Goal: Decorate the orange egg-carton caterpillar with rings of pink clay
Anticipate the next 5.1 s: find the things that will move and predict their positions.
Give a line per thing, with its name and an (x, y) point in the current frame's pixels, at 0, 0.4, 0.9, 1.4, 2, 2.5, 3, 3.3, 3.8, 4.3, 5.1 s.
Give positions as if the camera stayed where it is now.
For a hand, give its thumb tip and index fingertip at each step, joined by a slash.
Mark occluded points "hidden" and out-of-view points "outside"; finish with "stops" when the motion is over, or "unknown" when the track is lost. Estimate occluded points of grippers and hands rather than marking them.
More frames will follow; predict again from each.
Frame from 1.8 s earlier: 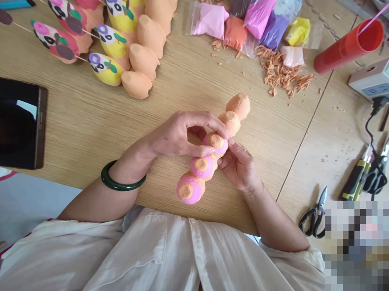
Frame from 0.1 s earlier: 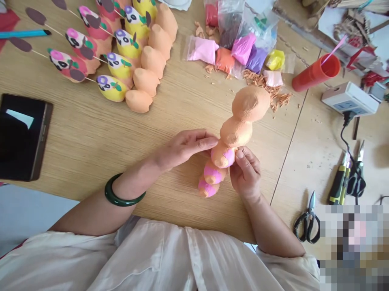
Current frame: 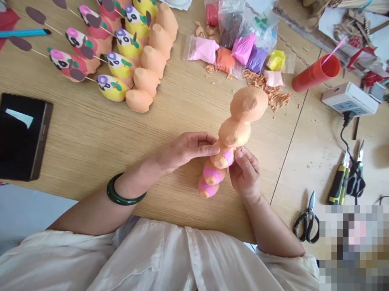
orange egg-carton strip with pink rings: (223, 154) (220, 152) (217, 151) (227, 149) (229, 149) (221, 151) (218, 167) stops
bag of bright pink clay: (244, 48) (244, 48) (244, 48) (244, 48) (244, 48) (244, 48) (244, 48) (244, 48) (243, 45) (244, 114) (260, 128)
left hand: (228, 147)/(221, 155) (228, 152)/(217, 152) (224, 141)/(211, 151) (221, 141)/(221, 149) (223, 151)/(231, 134) (222, 143)/(221, 136) (201, 119)/(196, 110) (203, 76)/(209, 63) (238, 58)/(245, 21) (224, 115)/(255, 104) (261, 136)/(246, 134)
right hand: (237, 148)/(231, 163) (223, 150)/(218, 153) (233, 146)/(220, 155) (236, 148)/(226, 152) (239, 145)/(226, 151) (228, 141)/(223, 135) (239, 141)/(232, 137) (238, 147)/(232, 145) (236, 146)/(229, 146) (266, 134)/(250, 128) (257, 138)/(253, 144)

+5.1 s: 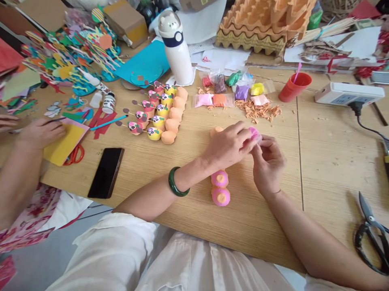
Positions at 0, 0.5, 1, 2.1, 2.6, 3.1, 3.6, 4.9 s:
bag of bright pink clay: (253, 135) (241, 148) (233, 152) (226, 158) (228, 152) (221, 142) stops
left hand: (256, 140)/(246, 143) (241, 150)/(256, 126) (222, 148)/(239, 136) (230, 149)/(231, 148) (233, 149)/(237, 142) (217, 143)/(228, 126) (213, 143)/(225, 123) (217, 140)/(226, 123)
right hand: (251, 142)/(253, 148) (247, 144)/(249, 149) (236, 156)/(227, 155) (222, 167)/(217, 161) (229, 162)/(228, 160) (244, 147)/(243, 149) (257, 139)/(254, 146) (237, 152)/(233, 150)

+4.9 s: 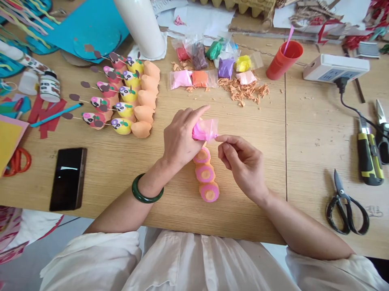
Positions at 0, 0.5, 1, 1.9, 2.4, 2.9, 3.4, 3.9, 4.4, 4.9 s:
orange egg-carton strip with pink rings: (202, 155) (202, 155) (202, 155) (202, 155) (212, 153) (206, 150) stops
bag of bright pink clay: (204, 130) (206, 135) (197, 99) (210, 60) stops
small lump of pink clay: hidden hidden hidden (235, 127) (231, 130) (222, 142) (220, 142) (217, 144) stops
left hand: (200, 128)/(208, 107) (201, 129)/(212, 114) (204, 109)/(202, 80) (194, 126)/(191, 112) (213, 137)/(212, 117) (219, 145)/(223, 138) (214, 143)/(217, 138) (217, 146)/(222, 138) (220, 151)/(223, 136) (220, 151)/(222, 137)
right hand: (221, 143)/(217, 141) (219, 151)/(209, 142) (235, 126)/(227, 134) (237, 126)/(232, 125) (228, 133)/(230, 128) (219, 144)/(224, 137) (219, 144)/(219, 143) (220, 141)/(217, 149) (221, 140)/(217, 152) (219, 139)/(216, 152)

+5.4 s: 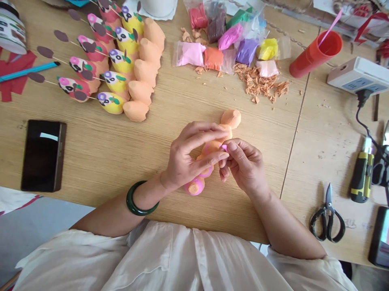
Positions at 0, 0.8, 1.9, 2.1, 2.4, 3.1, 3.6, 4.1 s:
small lump of pink clay: (224, 147) (223, 150) (219, 136) (219, 132) (224, 133) (231, 145) (214, 129) (225, 145)
left hand: (226, 153)/(232, 138) (226, 153)/(233, 141) (214, 134)/(215, 132) (203, 123)/(210, 127) (203, 128)/(213, 124) (224, 147)/(223, 145) (207, 129)/(215, 129) (220, 144)/(228, 142)
right hand: (229, 142)/(222, 154) (228, 143)/(222, 154) (229, 139)/(227, 142) (233, 136)/(231, 137) (239, 136)/(238, 137) (227, 144)/(229, 142) (235, 135)/(235, 137) (227, 143)/(224, 150)

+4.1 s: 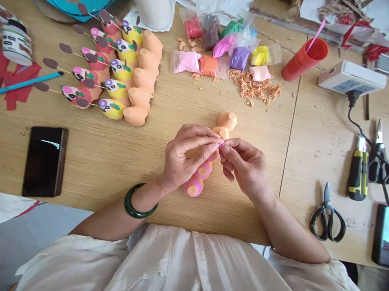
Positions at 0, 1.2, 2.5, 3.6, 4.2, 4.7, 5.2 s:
orange egg-carton strip with pink rings: (211, 154) (211, 154) (211, 154) (211, 154) (211, 154) (210, 152) (207, 148)
small lump of pink clay: (221, 145) (224, 145) (229, 159) hidden hidden hidden (231, 155)
left hand: (216, 145)/(223, 143) (216, 146)/(227, 141) (216, 144)/(228, 139) (216, 137)/(213, 146) (215, 136)/(206, 147) (207, 147)/(207, 142) (210, 149)/(212, 131)
right hand: (222, 144)/(220, 151) (225, 139)/(223, 152) (228, 139)/(223, 162) (229, 138)/(226, 136) (224, 145)/(225, 148) (215, 144)/(217, 147) (214, 150)/(215, 152)

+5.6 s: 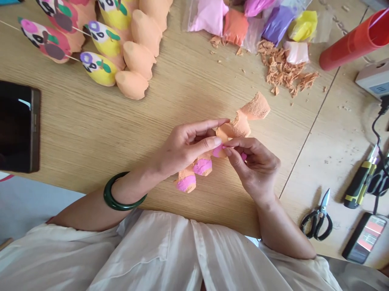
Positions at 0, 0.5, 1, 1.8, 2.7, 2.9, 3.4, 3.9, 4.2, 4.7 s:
orange egg-carton strip with pink rings: (221, 143) (221, 143) (223, 142) (221, 137) (215, 144) (214, 144) (210, 147) (221, 136) (222, 136) (219, 139)
small lump of pink clay: (244, 157) (242, 159) hidden hidden (229, 163) (228, 164) (225, 165) hidden hidden hidden
left hand: (223, 139)/(231, 123) (224, 147)/(234, 127) (225, 143)/(229, 115) (222, 138)/(227, 123) (215, 141)/(213, 144) (218, 143)/(212, 147) (218, 146)/(215, 142) (219, 139)/(228, 133) (222, 145)/(233, 125) (220, 145)/(230, 131)
right hand: (224, 148)/(223, 149) (222, 151)/(221, 152) (241, 149)/(234, 147) (222, 149)/(216, 142) (204, 162)/(212, 150) (202, 163)/(211, 150) (198, 161)/(209, 152) (224, 147)/(219, 144) (226, 150)/(218, 141) (220, 155)/(214, 145)

